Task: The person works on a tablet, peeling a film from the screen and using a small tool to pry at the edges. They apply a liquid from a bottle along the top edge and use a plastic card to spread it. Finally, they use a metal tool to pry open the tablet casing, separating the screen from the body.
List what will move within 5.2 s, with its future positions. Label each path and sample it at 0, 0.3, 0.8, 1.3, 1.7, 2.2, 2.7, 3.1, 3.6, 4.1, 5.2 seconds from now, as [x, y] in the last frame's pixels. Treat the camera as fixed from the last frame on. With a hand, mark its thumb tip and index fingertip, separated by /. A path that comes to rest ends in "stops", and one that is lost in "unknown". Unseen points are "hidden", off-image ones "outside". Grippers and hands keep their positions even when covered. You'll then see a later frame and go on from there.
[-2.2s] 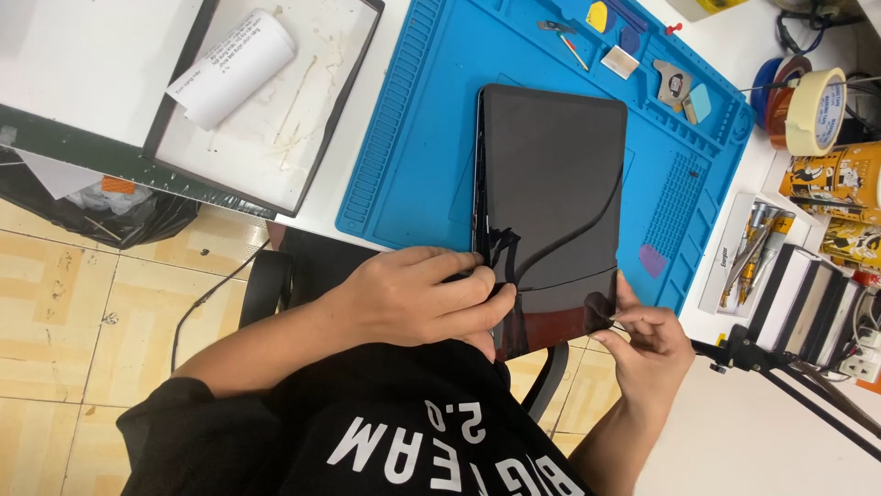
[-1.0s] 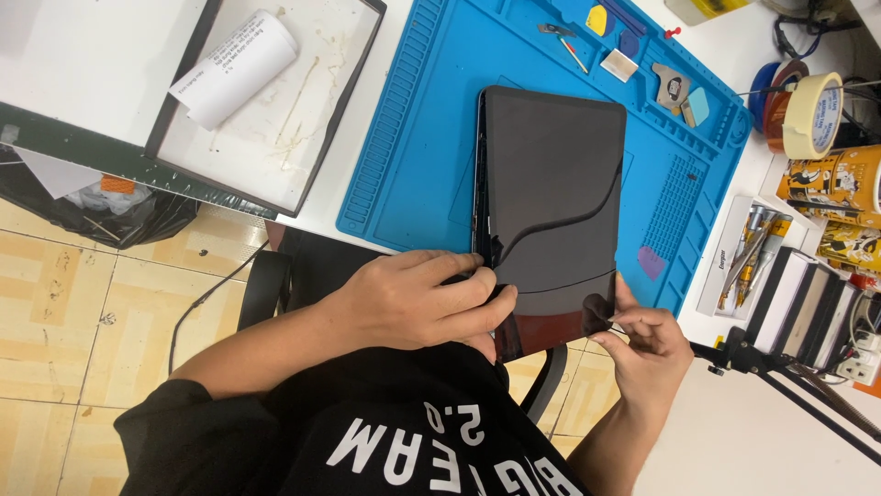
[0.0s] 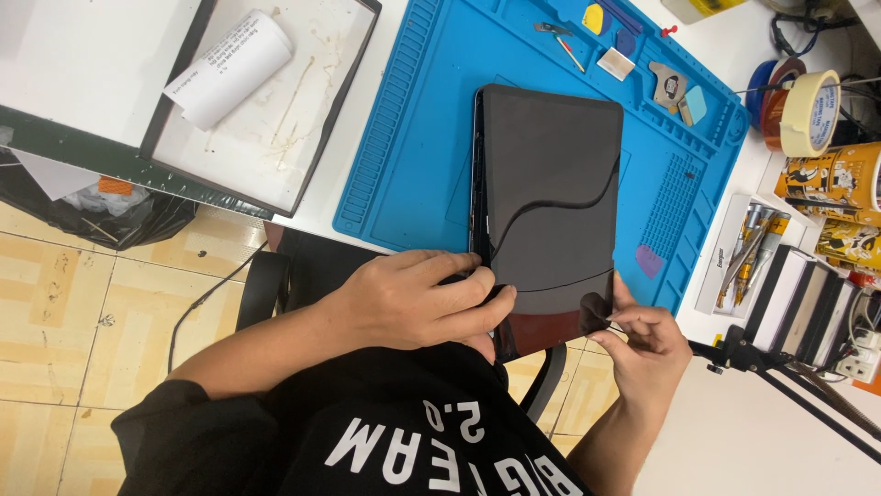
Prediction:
black tablet: [548, 220] [548, 220] [549, 220] [553, 218] [589, 240] [603, 294] [636, 295] [589, 237] [585, 221] [600, 218] [620, 234]
left hand: [509, 356]/[506, 291] [506, 355]/[507, 293] [507, 361]/[507, 294] [493, 321]/[519, 296] [529, 280]/[580, 301] [478, 332]/[601, 292] [593, 351]/[599, 269] [506, 310]/[543, 304] [513, 233]/[499, 167] [586, 243]/[548, 157] [547, 260]/[545, 212]
right hand: [592, 333]/[617, 319] [593, 334]/[616, 321] [593, 333]/[617, 320] [595, 327]/[623, 318] [646, 342]/[670, 335] unknown

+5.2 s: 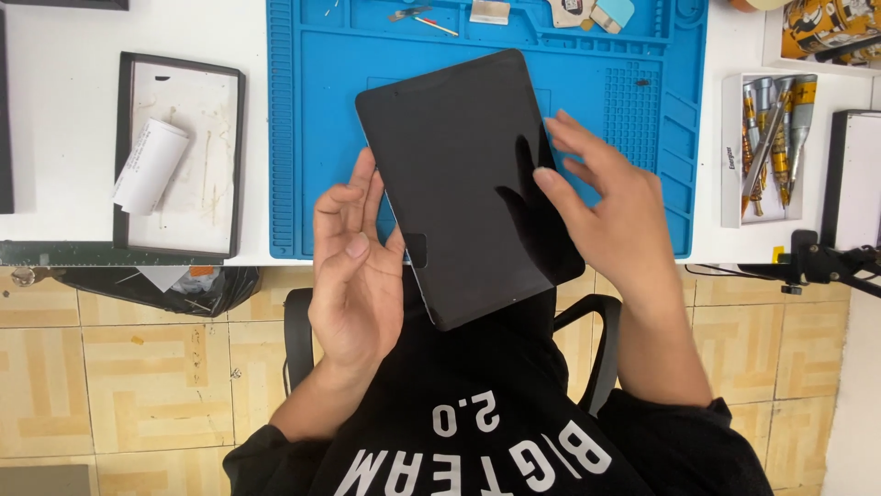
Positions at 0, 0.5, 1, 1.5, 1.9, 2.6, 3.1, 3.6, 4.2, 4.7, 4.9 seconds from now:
black tablet: [474, 189] [458, 190] [460, 189] [476, 182] [485, 170] [448, 167] [425, 142] [406, 122] [402, 117] stops
left hand: [365, 239]/[358, 197] [358, 247]/[351, 222] [360, 248]/[352, 229] [388, 245]/[373, 224] [386, 243]/[373, 209] [372, 231]/[360, 211] [364, 224]/[356, 207] [350, 201]/[350, 192] [345, 199]/[346, 188] stops
right hand: [543, 173]/[549, 122] [504, 169]/[519, 116] [507, 167]/[520, 115] [519, 162]/[524, 119] [666, 144]/[667, 125] unknown

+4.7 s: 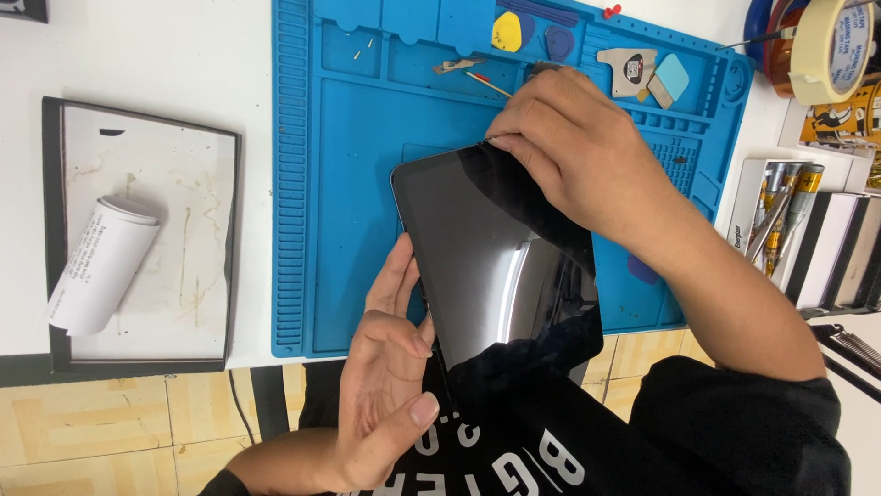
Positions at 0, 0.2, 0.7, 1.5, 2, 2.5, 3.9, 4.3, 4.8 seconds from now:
black tablet: [498, 267] [498, 268] [508, 275] [517, 277] [522, 284] [551, 363] [456, 412] [442, 401] [444, 399]
small metal razor blade: [487, 139] [486, 140] [492, 145] [545, 152] [562, 134] hidden hidden hidden hidden
left hand: [432, 392]/[426, 358] [431, 391]/[425, 357] [440, 401]/[429, 367] [444, 410]/[431, 367] [443, 414]/[431, 371] [455, 433]/[442, 406] outside/[398, 479] outside/[391, 478] outside/[392, 488]
right hand: [494, 135]/[492, 136] [494, 132]/[492, 136] [487, 139]/[492, 135] [528, 129]/[532, 131] [530, 109]/[527, 103] unknown

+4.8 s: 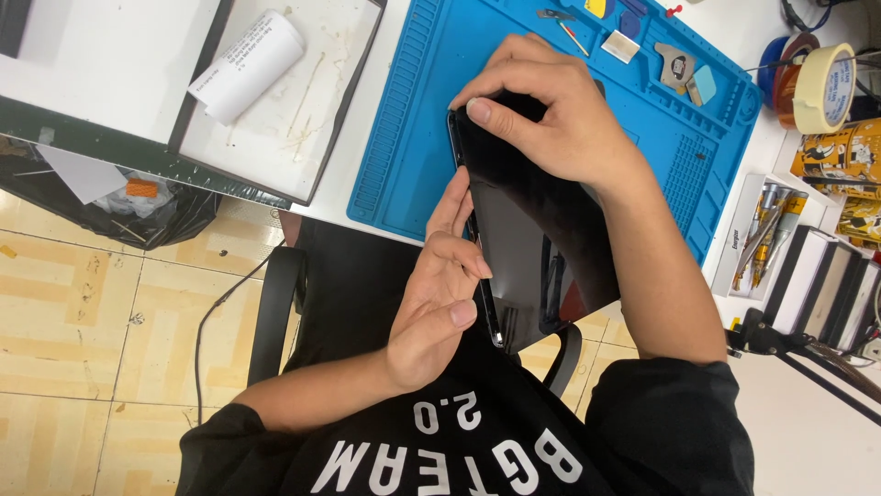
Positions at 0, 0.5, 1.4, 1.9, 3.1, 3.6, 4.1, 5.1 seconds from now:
black tablet: [537, 215] [543, 214] [542, 215] [543, 214] [543, 216] [547, 220] [577, 220] [625, 228]
left hand: [472, 306]/[482, 278] [474, 308]/[487, 285] [474, 306]/[490, 292] [475, 308]/[491, 292] [477, 307]/[488, 294] [481, 306]/[496, 281] [497, 300]/[504, 271] [521, 320]/[528, 276]
right hand: [468, 105]/[454, 105] [468, 111]/[458, 107] [466, 114]/[459, 109] [464, 114]/[459, 112] [464, 115]/[461, 111] [466, 117]/[463, 114] [508, 106]/[485, 94] [599, 344]/[620, 290]

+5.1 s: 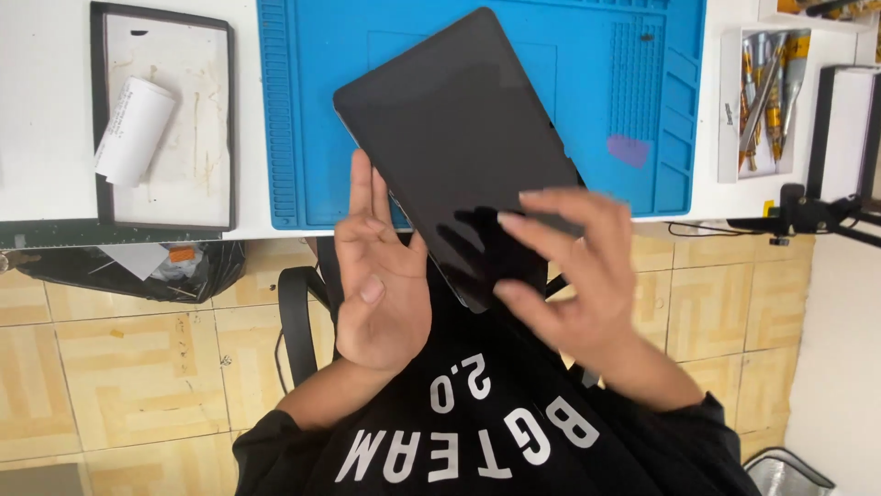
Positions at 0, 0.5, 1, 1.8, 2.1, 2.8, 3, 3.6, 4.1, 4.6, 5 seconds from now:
black tablet: [464, 154] [532, 219] [542, 219] [509, 194] [519, 193] [581, 170] [554, 154] [505, 112] [506, 104] stops
left hand: [383, 278]/[381, 234] [435, 318]/[416, 260] [454, 322]/[440, 265] [439, 271]/[438, 270] [455, 278]/[440, 278] [570, 264]/[559, 254] [561, 266]/[556, 261] [443, 183]/[410, 98] [438, 170]/[403, 96] [439, 169]/[403, 105] [438, 176]/[405, 114]
right hand: [500, 279]/[511, 217] [480, 314]/[488, 287] [468, 279]/[470, 261] [458, 291]/[467, 270] [476, 291]/[478, 262] [599, 263]/[573, 231] [575, 243]/[554, 222] [556, 235]/[556, 204] [562, 230]/[564, 201] [504, 210]/[521, 173] [476, 194]/[485, 164]

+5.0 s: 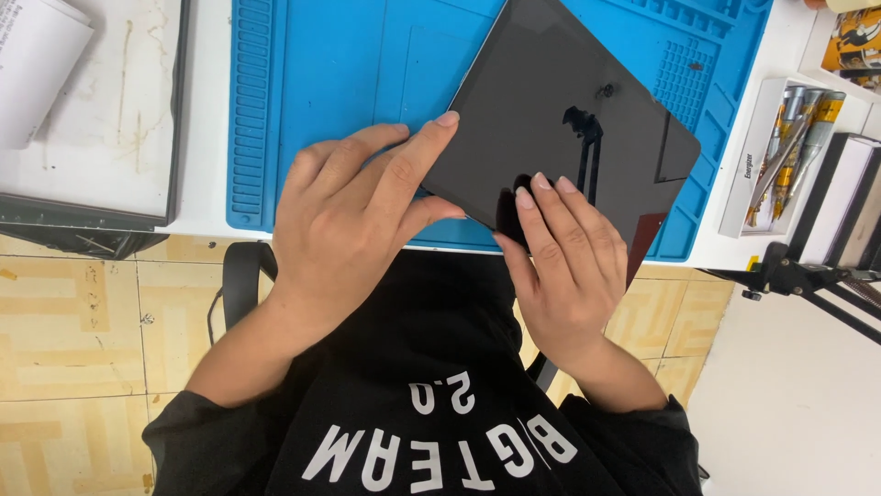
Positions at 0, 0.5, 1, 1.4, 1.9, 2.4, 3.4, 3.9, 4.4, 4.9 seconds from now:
black tablet: [560, 135] [559, 138] [563, 140] [561, 140] [563, 140] [564, 139] [594, 166] [608, 189] [561, 202] [545, 203]
left hand: [470, 209]/[445, 123] [475, 207]/[447, 126] [477, 208]/[451, 128] [476, 203]/[452, 135] [476, 203]/[455, 136] [475, 201]/[457, 141] [479, 206]/[467, 158] [489, 230]/[486, 185] [442, 210]/[460, 157] [428, 165]/[439, 108]
right hand: [500, 226]/[520, 195] [490, 221]/[505, 196] [491, 221]/[506, 195] [492, 220]/[505, 196] [495, 221]/[506, 197] [494, 220]/[507, 197] [512, 255]/[537, 216] [690, 150]/[702, 102] [634, 166]/[651, 134] [607, 226]/[637, 166]

